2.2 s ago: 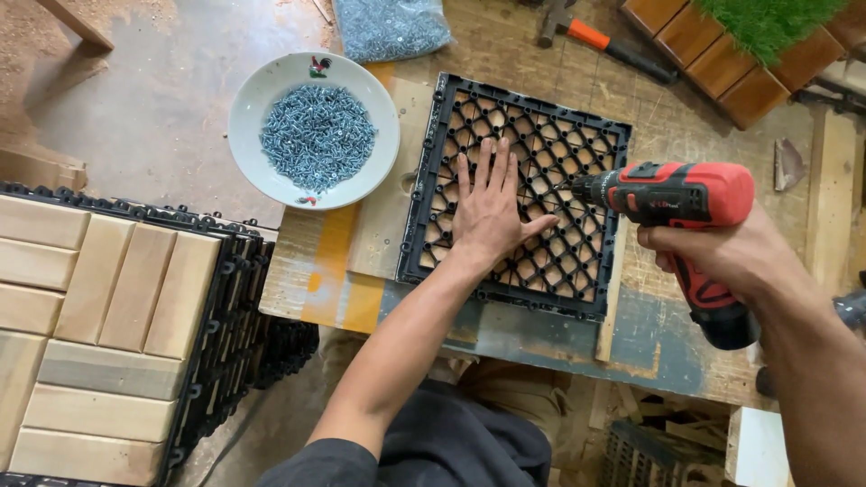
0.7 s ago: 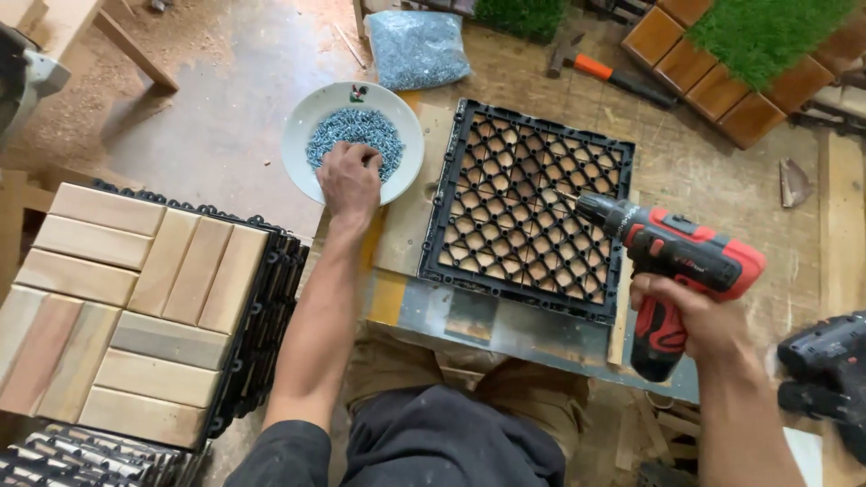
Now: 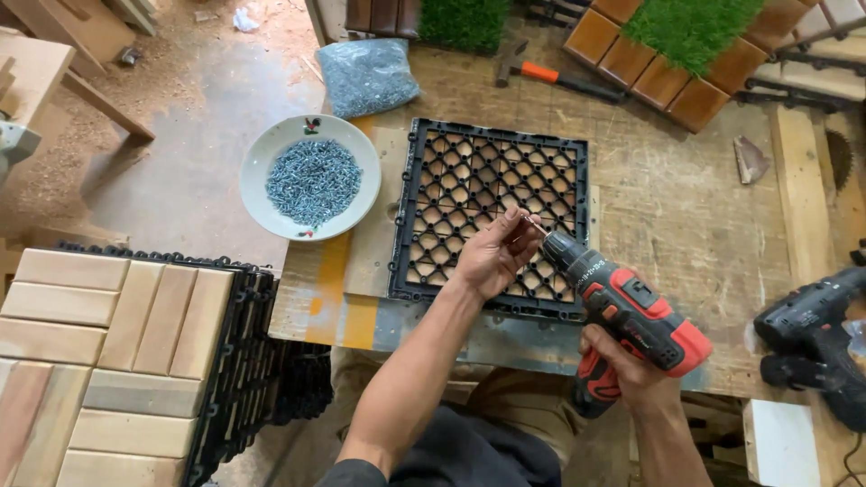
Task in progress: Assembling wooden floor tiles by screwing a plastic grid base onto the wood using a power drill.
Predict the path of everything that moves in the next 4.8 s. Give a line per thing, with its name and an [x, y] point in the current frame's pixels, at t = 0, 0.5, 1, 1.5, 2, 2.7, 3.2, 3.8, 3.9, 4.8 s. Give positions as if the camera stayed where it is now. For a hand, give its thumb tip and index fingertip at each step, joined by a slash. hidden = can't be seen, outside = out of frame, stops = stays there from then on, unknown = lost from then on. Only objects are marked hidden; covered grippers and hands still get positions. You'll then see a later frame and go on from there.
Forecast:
red and black cordless drill: [625, 314] [660, 335] [665, 227] [640, 203] [621, 220] [614, 293] [601, 290] [619, 312] [622, 314] [590, 210]
small silver screw: [529, 221] [554, 245] hidden hidden hidden hidden hidden hidden hidden hidden
small silver screw: hidden hidden hidden hidden hidden hidden hidden [507, 218] [509, 220] [490, 235]
left hand: [514, 210]/[524, 217] [545, 239]/[558, 251] [538, 256]/[498, 179] [539, 257]/[500, 179] [459, 190]/[456, 169] [345, 195]/[336, 188] [385, 178]/[372, 170] [494, 212]/[503, 219] [499, 213]/[509, 220] [514, 270]/[481, 196]
right hand: [589, 326]/[595, 336] [643, 358]/[664, 289] [634, 257]/[642, 252] [626, 242]/[633, 235] [628, 259]/[580, 193] [563, 317]/[581, 306] [541, 310]/[561, 297] [580, 333]/[616, 262] [585, 338]/[615, 265] [574, 248]/[570, 229]

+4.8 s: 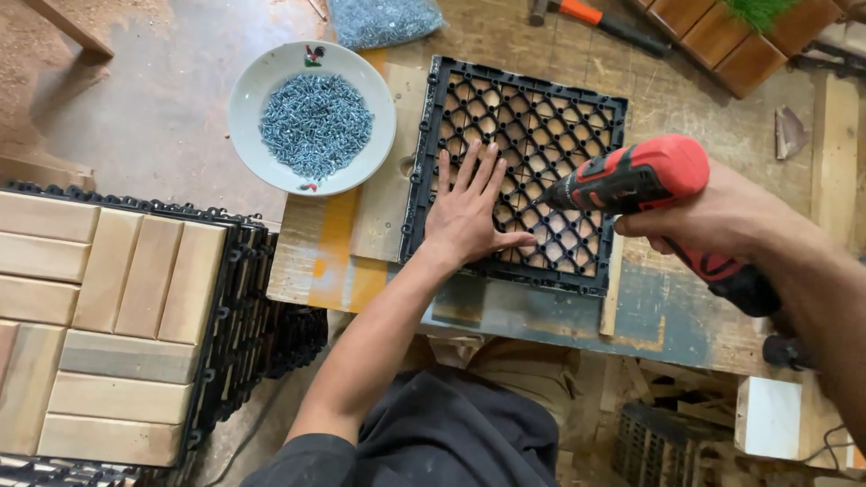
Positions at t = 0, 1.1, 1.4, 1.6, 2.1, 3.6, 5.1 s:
red and black cordless drill: [647, 189] [724, 162] [694, 178] [644, 187] [600, 248] [595, 95] [706, 205]
black plastic grid base on wooden slats: [517, 174] [521, 137] stops
small silver screw: hidden hidden hidden hidden [483, 153] [490, 134] [537, 179]
left hand: [536, 243]/[505, 157] [535, 225]/[509, 146] [336, 130]/[324, 124] [327, 119]/[328, 123] [476, 143]/[487, 147] [516, 184]/[466, 113] [525, 181]/[539, 173]
right hand: [622, 231]/[619, 209] [675, 194]/[682, 175] [645, 195]/[651, 169] [577, 202]/[594, 199] [561, 269]/[598, 187] [574, 139]/[562, 96] [664, 236]/[665, 224]

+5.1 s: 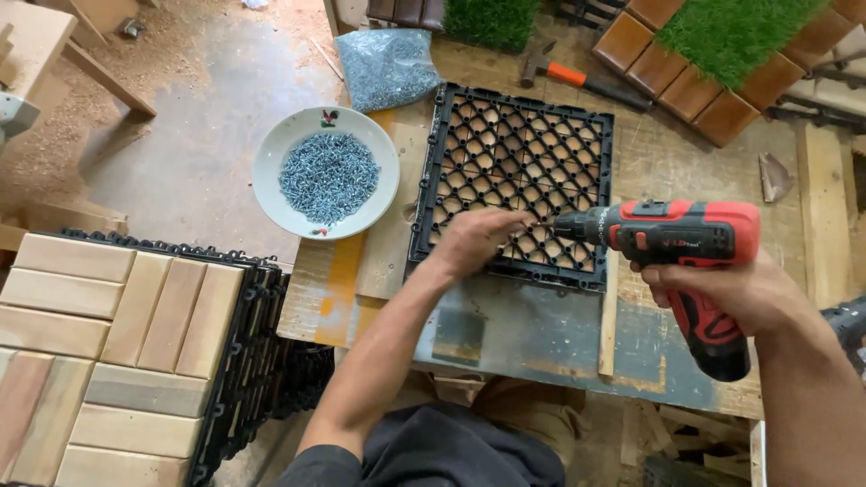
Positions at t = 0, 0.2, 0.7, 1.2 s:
red and black cordless drill: [679, 246] [690, 245] [654, 269] [668, 273]
left hand: [518, 225]/[530, 218] [383, 169]/[385, 160] [358, 180]/[350, 165] [500, 276]/[483, 225]
right hand: [645, 276]/[645, 264] [661, 274]/[693, 192] [670, 304]/[657, 242] [560, 281]/[565, 232]

